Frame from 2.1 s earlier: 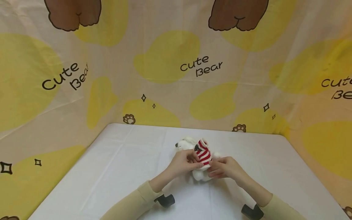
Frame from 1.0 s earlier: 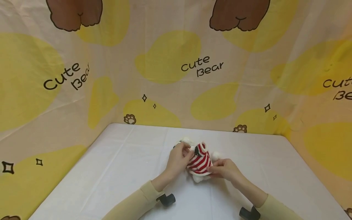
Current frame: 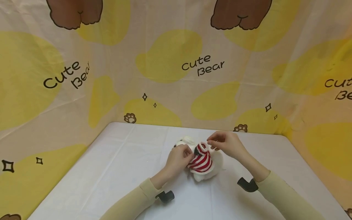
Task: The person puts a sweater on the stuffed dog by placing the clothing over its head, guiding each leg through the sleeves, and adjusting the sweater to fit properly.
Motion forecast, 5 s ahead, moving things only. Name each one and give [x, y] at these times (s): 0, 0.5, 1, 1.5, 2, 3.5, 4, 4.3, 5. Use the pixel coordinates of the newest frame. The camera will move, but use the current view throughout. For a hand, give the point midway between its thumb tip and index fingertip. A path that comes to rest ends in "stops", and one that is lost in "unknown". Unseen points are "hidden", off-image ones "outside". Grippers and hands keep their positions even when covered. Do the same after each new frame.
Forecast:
left hand: [191, 156] [197, 160] [198, 159] [198, 159] [200, 158] [187, 168] [182, 168] [180, 166] [184, 161]
right hand: [206, 146] [207, 150] [207, 153] [205, 155] [208, 155] [204, 152] [205, 154] [207, 154] [209, 153]

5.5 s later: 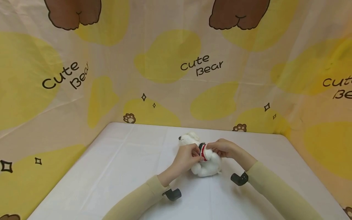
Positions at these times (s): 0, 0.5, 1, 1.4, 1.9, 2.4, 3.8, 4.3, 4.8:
left hand: [200, 157] [198, 158] [198, 157] [200, 159] [192, 162] [194, 153] [189, 155] [190, 148] [192, 144]
right hand: [207, 151] [207, 151] [207, 150] [208, 148] [207, 150] [207, 150] [201, 144] [210, 148] [212, 159]

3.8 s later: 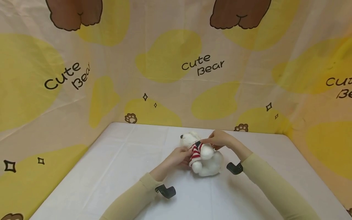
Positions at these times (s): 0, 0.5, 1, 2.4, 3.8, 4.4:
white stuffed dog: [202, 155] [204, 154] [201, 156] [209, 160] stops
red and white striped sweater: [196, 152] [201, 146] [206, 148] [210, 150] [208, 153] [207, 156]
left hand: [190, 155] [191, 148] [193, 144] [198, 150] [206, 163] [196, 149]
right hand: [202, 144] [211, 148] [213, 159] [217, 155] [213, 153] [216, 156]

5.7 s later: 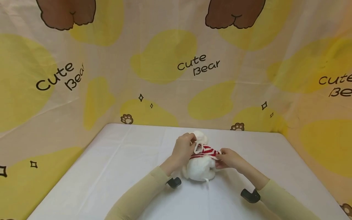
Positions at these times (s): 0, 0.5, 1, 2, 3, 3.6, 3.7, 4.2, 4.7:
left hand: [194, 143] [191, 147] [195, 149] [201, 149] [203, 151] [201, 150] [201, 150] [204, 149] [205, 151]
right hand: [215, 159] [214, 155] [219, 147] [209, 151] [211, 151] [216, 160] [215, 158] [210, 152] [211, 153]

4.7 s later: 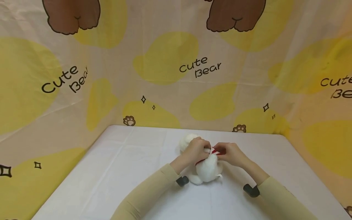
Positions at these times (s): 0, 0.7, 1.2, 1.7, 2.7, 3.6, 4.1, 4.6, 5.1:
white stuffed dog: [204, 159] [203, 160] [203, 160] [202, 160] [204, 159] [204, 152] [205, 145] [202, 145] [196, 151]
red and white striped sweater: [212, 152] [204, 156] [204, 156] [203, 156] [204, 155] [209, 157] [206, 155] [202, 157] [200, 163]
left hand: [207, 152] [201, 147] [202, 152] [201, 147] [192, 148] [195, 144] [196, 144] [191, 147] [185, 152]
right hand: [213, 155] [218, 164] [211, 157] [213, 161] [215, 148] [211, 152] [211, 148] [209, 149] [207, 153]

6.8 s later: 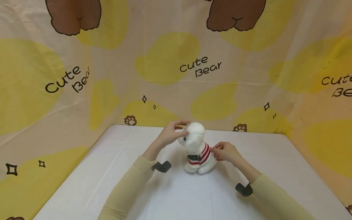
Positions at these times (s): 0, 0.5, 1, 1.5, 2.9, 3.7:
left hand: [188, 129] [195, 134] [193, 133] stops
right hand: [210, 151] [214, 153] [214, 161] [212, 170] [212, 153] unknown

